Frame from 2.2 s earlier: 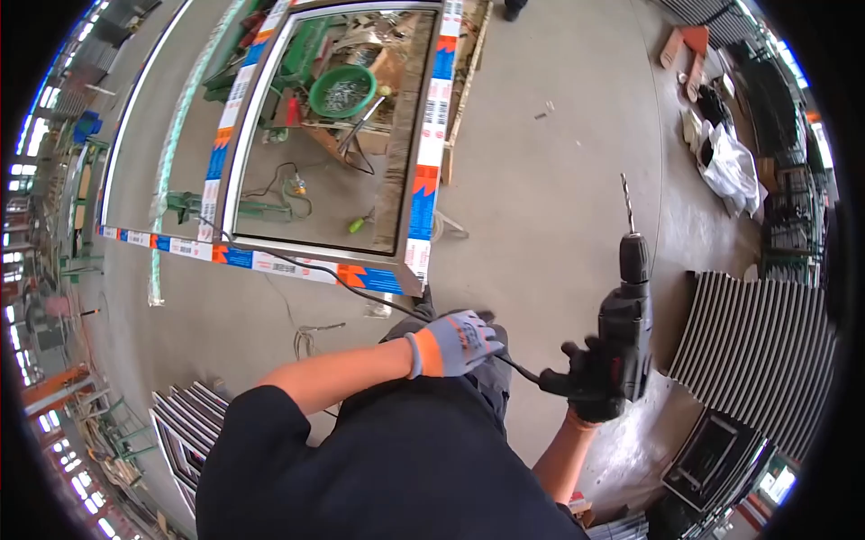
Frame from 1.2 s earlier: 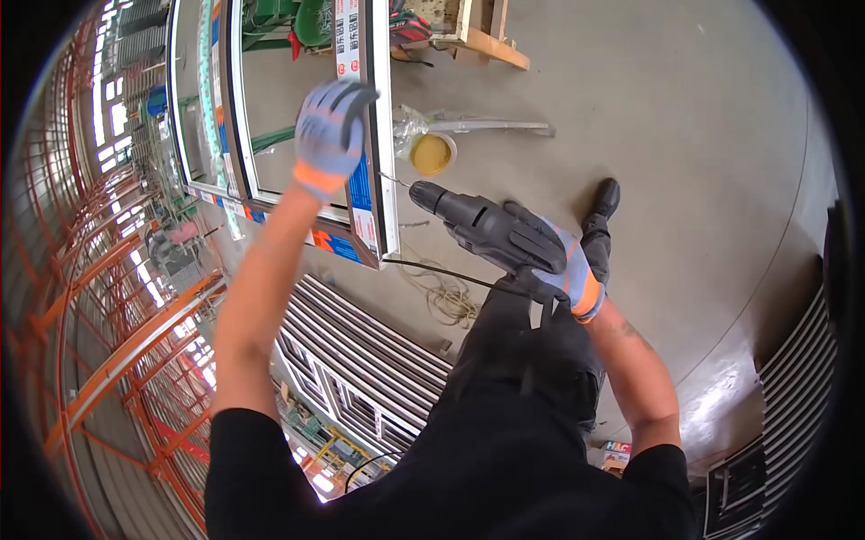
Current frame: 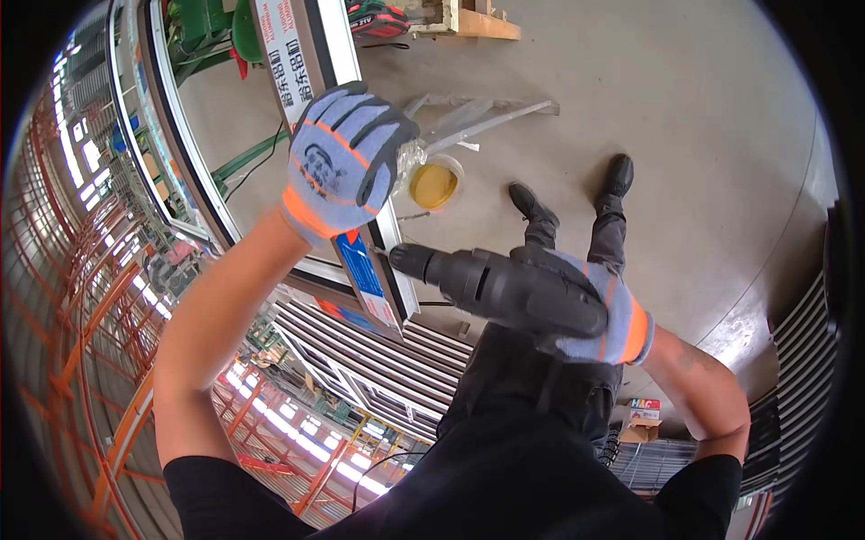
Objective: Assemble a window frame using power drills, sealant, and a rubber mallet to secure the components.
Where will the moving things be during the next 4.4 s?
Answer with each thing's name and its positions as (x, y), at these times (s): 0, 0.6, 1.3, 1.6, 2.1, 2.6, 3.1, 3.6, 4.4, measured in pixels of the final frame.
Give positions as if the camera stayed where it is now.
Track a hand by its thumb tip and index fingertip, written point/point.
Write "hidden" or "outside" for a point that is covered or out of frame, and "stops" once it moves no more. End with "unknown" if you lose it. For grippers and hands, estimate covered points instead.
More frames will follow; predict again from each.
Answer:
black corded power drill: (503, 289) (499, 294) (500, 290) (502, 287) (496, 291) (495, 290) (489, 282) stops
left hand: (378, 152)/(406, 130) (387, 159)/(412, 134) (390, 163)/(415, 136) (390, 164)/(419, 134) (393, 165)/(420, 139) (394, 166)/(419, 138) (399, 166)/(424, 136) (401, 169)/(431, 142) (400, 173)/(432, 146)
right hand: (548, 348)/(527, 261) (545, 356)/(522, 265) (545, 345)/(524, 267) (548, 337)/(527, 268) (544, 343)/(533, 298) (544, 345)/(526, 296) (538, 330)/(528, 299) (539, 344)/(515, 293) (538, 336)/(515, 292)

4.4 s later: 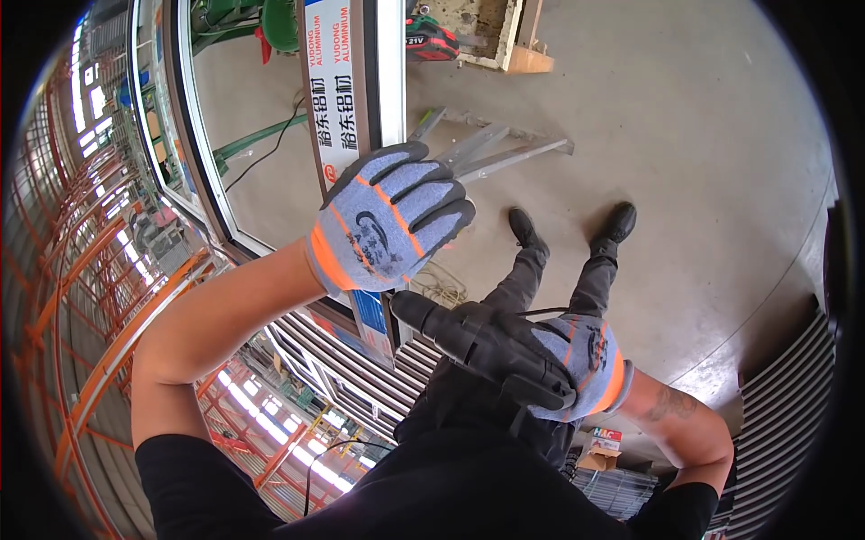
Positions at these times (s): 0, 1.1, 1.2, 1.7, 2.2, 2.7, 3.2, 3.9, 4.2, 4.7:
black corded power drill: (487, 346) (482, 332) (489, 335) (600, 343) (599, 335) (541, 385) (611, 339) (758, 266) (784, 159) outside
left hand: (425, 230)/(463, 211) (425, 218)/(457, 199) (423, 219)/(453, 203) (439, 196)/(450, 177) (508, 413)/(523, 402) (516, 376)/(527, 373) (466, 396)/(481, 383) (461, 368)/(456, 347) (234, 83)/(220, 65) (430, 22)/(435, 2)
right hand: (527, 394)/(513, 355) (524, 379)/(510, 326) (528, 390)/(510, 337) (585, 402)/(613, 347) (611, 346)/(607, 322) (549, 350)/(550, 344) (603, 375)/(612, 328) (776, 338)/(735, 267) (824, 253)/(768, 153) unknown

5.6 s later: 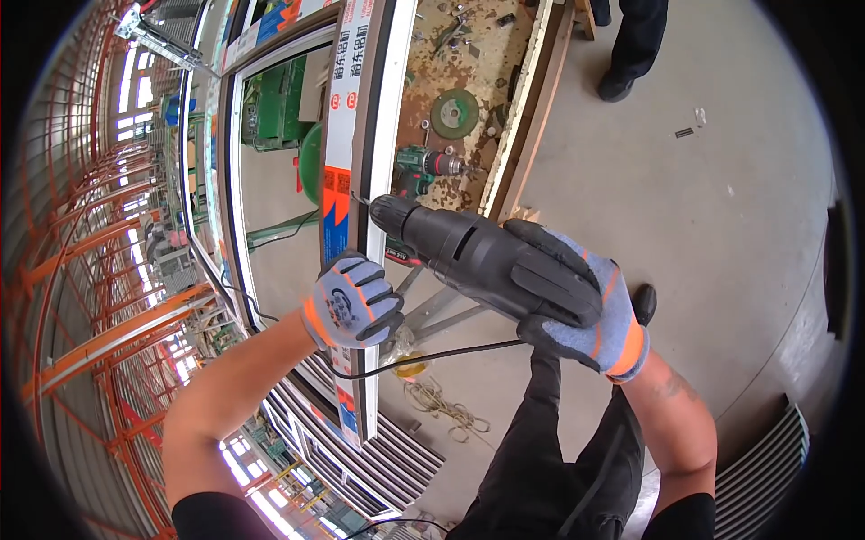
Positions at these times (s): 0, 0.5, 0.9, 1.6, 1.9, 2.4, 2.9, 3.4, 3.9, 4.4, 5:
black corded power drill: (487, 261) (492, 255) (498, 278) (491, 278) (491, 275) (493, 276) (491, 277) (483, 266) stops
left hand: (389, 315)/(386, 306) (378, 328)/(375, 315) (381, 343)/(373, 324) (385, 345)/(374, 328) (382, 340)/(374, 327) (376, 334)/(368, 324) stops
right hand: (534, 330)/(520, 241) (543, 318)/(529, 243) (534, 336)/(533, 250) (534, 353)/(524, 254) (529, 343)/(525, 246) (538, 353)/(523, 248) (539, 348)/(524, 247) (532, 338)/(508, 240) (520, 348)/(505, 234) (521, 325)/(506, 231) (519, 331)/(503, 236)

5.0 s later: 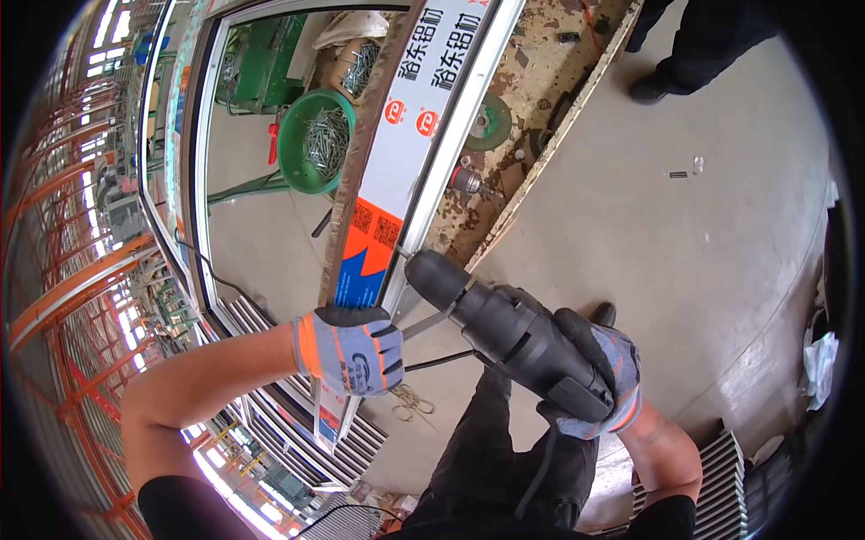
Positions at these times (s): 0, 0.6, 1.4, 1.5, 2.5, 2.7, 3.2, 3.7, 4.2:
black corded power drill: (519, 337) (524, 311) (544, 517) (530, 524) (271, 467) (220, 448) (159, 336) (157, 267) (185, 155)
left hand: (379, 372)/(375, 364) (389, 376)/(386, 360) (440, 381)/(430, 373) (431, 407)/(420, 400) (318, 400)/(324, 400) (285, 379)/(289, 372) (245, 350)/(248, 348) (176, 272)/(173, 265) (190, 176)/(182, 163)
right hand: (546, 405)/(553, 322) (551, 385)/(552, 299) (495, 530)/(510, 524) (480, 538)/(498, 531) (262, 497)/(266, 472) (218, 486)/(216, 451) (153, 375)/(155, 342) (145, 294)/(152, 282) (162, 170)/(173, 154)

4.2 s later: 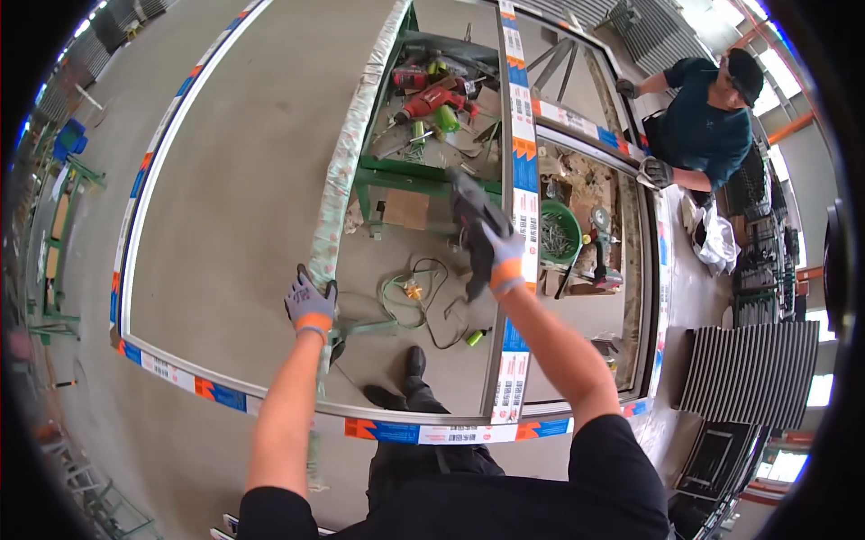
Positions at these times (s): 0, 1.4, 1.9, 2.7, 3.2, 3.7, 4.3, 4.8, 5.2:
black corded power drill: (476, 219) (421, 145) stops
red corded power drill: (432, 101) (432, 101) (432, 101) (430, 100) (434, 98) (449, 71) (514, 193) (542, 450) (563, 479)
left hand: (335, 282)/(303, 263) (328, 300)/(302, 275) (330, 304)/(303, 279) (329, 306)/(304, 279) (330, 306)/(303, 280) (333, 297)/(305, 276) (334, 279)/(308, 263) (432, 448)/(439, 411) (571, 448)/(583, 441)
right hand: (482, 221)/(492, 208) (411, 158)/(431, 135) (467, 112)/(481, 105) (462, 116)/(478, 106) (478, 105)/(485, 106) (497, 85)/(512, 81) (563, 245)/(589, 230) (551, 454)/(570, 452) (524, 508)/(552, 485)

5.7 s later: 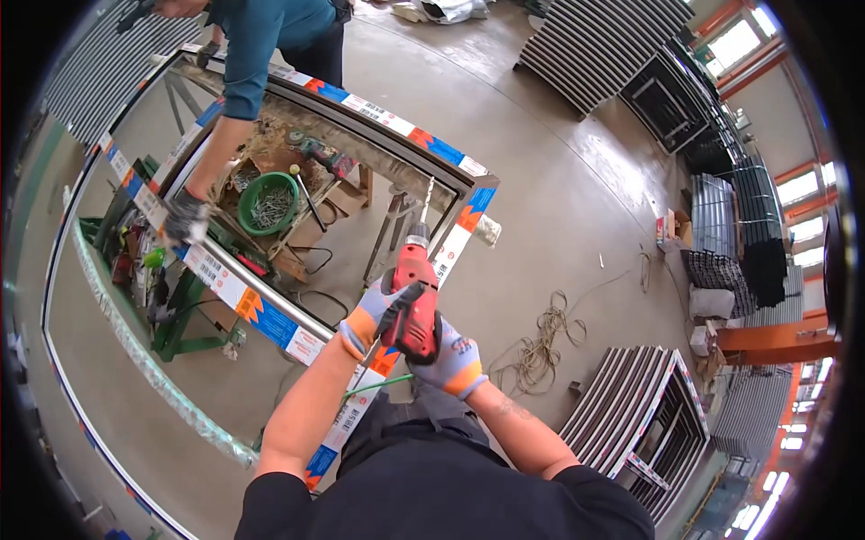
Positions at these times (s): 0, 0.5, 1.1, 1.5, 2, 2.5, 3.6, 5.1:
red corded power drill: (415, 297) (398, 246) (402, 241) (402, 238) (400, 237) (400, 236) (401, 232) (400, 227)
left hand: (415, 283)/(421, 274) (403, 245)/(404, 238) (404, 235)/(406, 230) (405, 233)/(407, 227) (404, 232)/(406, 228) (392, 239)/(398, 229) (399, 241)/(400, 222) (412, 235)/(408, 218)
right hand: (411, 355)/(423, 320) (392, 304)/(424, 264) (395, 297)/(424, 256) (395, 295)/(425, 254) (391, 287)/(424, 255) (394, 292)/(420, 247) (398, 286)/(421, 241) (403, 275)/(425, 225)

